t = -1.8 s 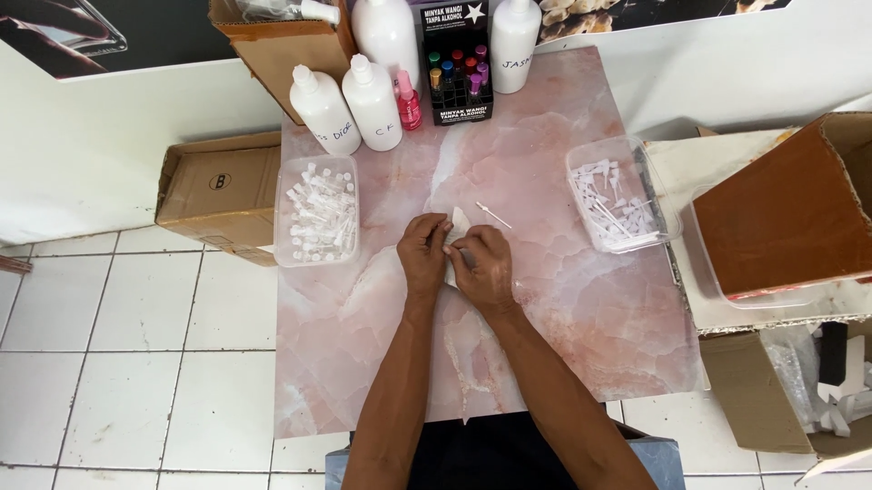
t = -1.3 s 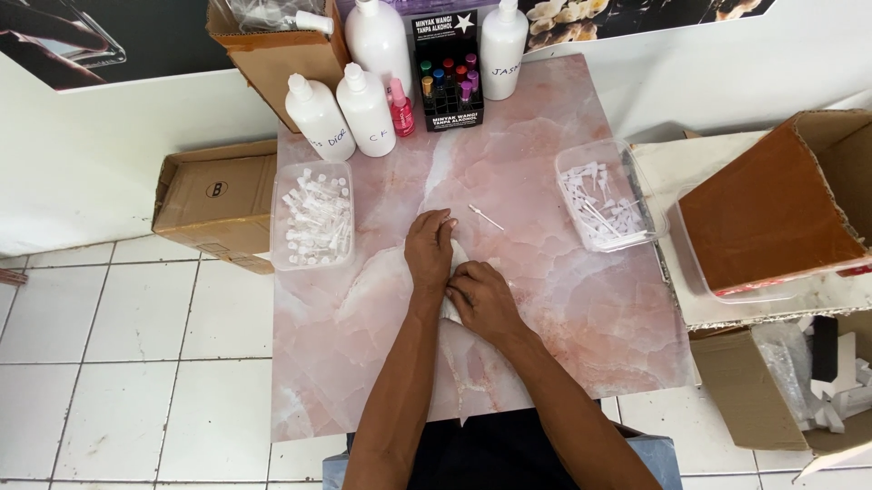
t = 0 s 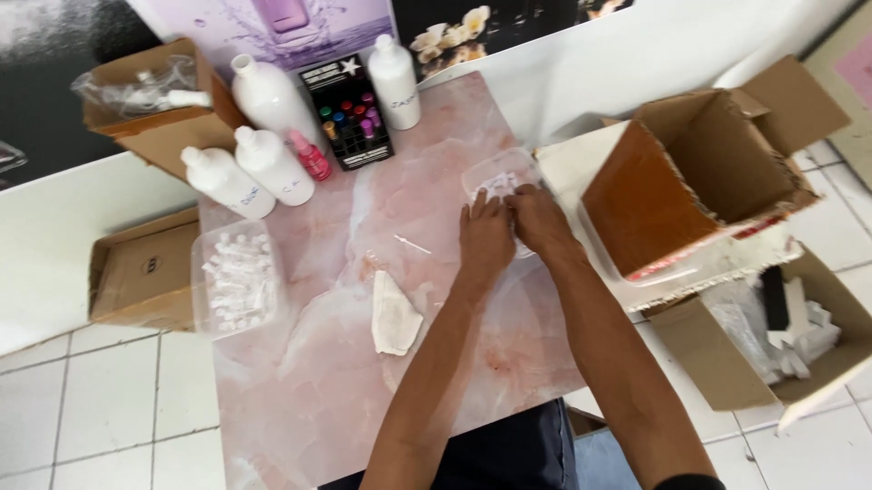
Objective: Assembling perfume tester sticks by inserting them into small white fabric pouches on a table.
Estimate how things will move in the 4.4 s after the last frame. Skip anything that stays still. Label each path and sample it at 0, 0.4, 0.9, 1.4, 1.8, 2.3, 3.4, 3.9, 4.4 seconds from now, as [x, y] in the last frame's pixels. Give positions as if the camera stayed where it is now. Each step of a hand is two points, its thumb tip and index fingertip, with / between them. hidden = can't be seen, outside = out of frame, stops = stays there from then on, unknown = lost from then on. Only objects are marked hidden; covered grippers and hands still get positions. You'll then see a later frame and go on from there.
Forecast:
white tester stick cap: hidden hidden [486, 179] [362, 226] [351, 246] [349, 251] [356, 249] stops
left hand: [506, 227]/[507, 204] [511, 229]/[507, 207] [492, 189]/[491, 178] [360, 231]/[345, 208] [353, 250]/[343, 236] [354, 255]/[343, 241] [354, 255]/[351, 244] stops
right hand: [512, 210]/[503, 205] [518, 213]/[510, 209] [489, 179]/[480, 172] [378, 223]/[367, 213] [368, 258]/[364, 246] [368, 267]/[362, 253] [377, 253]/[368, 236] stops

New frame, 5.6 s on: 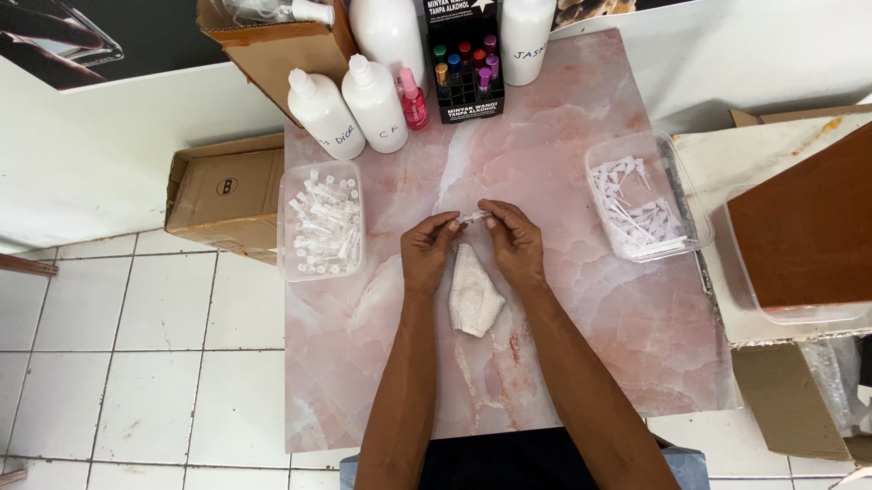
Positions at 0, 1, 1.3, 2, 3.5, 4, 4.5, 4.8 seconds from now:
small clear tester vial: [476, 216] [469, 234] [470, 234] [470, 234] [469, 234] [468, 237] [480, 226] [478, 224]
white tester stick cap: [463, 218] [461, 236] [463, 236] [462, 236] [462, 237] [461, 238] [464, 229] [463, 228]
left hand: [457, 222]/[459, 210] [465, 235]/[466, 226] [466, 235]/[466, 227] [465, 237]/[465, 228] [464, 237]/[467, 227] [463, 238]/[465, 229] [461, 230]/[465, 220] [459, 225]/[463, 221]
right hand: [488, 219]/[481, 202] [478, 233]/[479, 220] [478, 233]/[479, 220] [477, 234]/[480, 221] [476, 239]/[475, 223] [476, 242]/[474, 229] [476, 236]/[478, 214] [479, 233]/[477, 213]

